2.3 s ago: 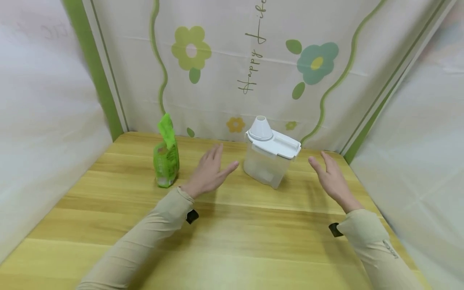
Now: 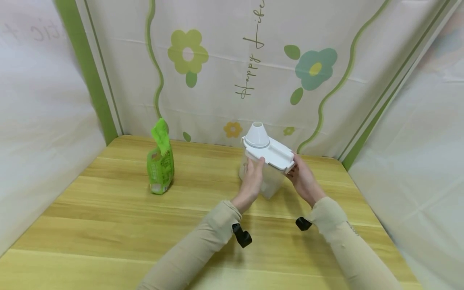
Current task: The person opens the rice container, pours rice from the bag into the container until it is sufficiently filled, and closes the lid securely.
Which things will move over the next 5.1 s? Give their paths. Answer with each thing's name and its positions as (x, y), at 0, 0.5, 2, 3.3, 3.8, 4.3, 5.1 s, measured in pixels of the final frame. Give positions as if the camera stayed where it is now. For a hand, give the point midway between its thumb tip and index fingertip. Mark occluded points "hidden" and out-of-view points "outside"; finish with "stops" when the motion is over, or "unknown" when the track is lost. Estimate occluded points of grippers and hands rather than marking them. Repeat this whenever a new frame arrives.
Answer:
translucent rice container with white lid: (267, 163) (265, 163) (253, 185) (239, 192) stops
left hand: (255, 157) (254, 159) (237, 178) (219, 178) (219, 179) (221, 179) (220, 173)
right hand: (290, 152) (288, 154) (272, 185) (255, 199) (256, 199) (257, 197) (257, 188)

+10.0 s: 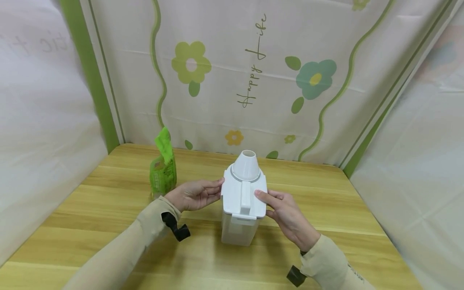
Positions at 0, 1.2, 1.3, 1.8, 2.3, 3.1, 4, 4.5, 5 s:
left hand: (224, 182) (223, 182) (223, 183) (223, 183) (223, 180) (237, 208) stops
right hand: (254, 194) (254, 194) (254, 194) (254, 194) (255, 194) (257, 195) (257, 196) (257, 195) (265, 193)

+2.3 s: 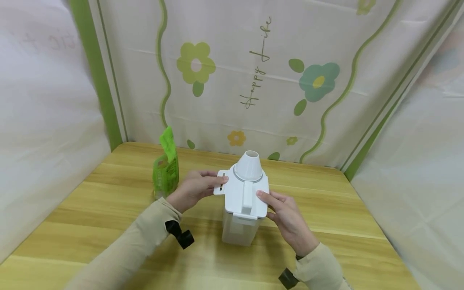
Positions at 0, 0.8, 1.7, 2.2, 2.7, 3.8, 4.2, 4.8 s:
left hand: (225, 180) (238, 208) stops
right hand: (256, 194) (258, 196) (258, 196) (258, 196) (266, 193) stops

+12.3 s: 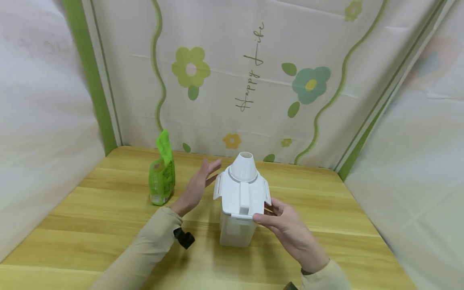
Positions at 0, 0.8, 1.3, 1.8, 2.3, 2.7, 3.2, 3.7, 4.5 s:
left hand: (215, 161) (229, 158) (229, 159) (226, 159) (221, 160) (216, 162) (207, 172) (199, 185) (200, 190)
right hand: (255, 210) (252, 212) (251, 213) (257, 211) (264, 206) (271, 199) (272, 188) (271, 185) (270, 184)

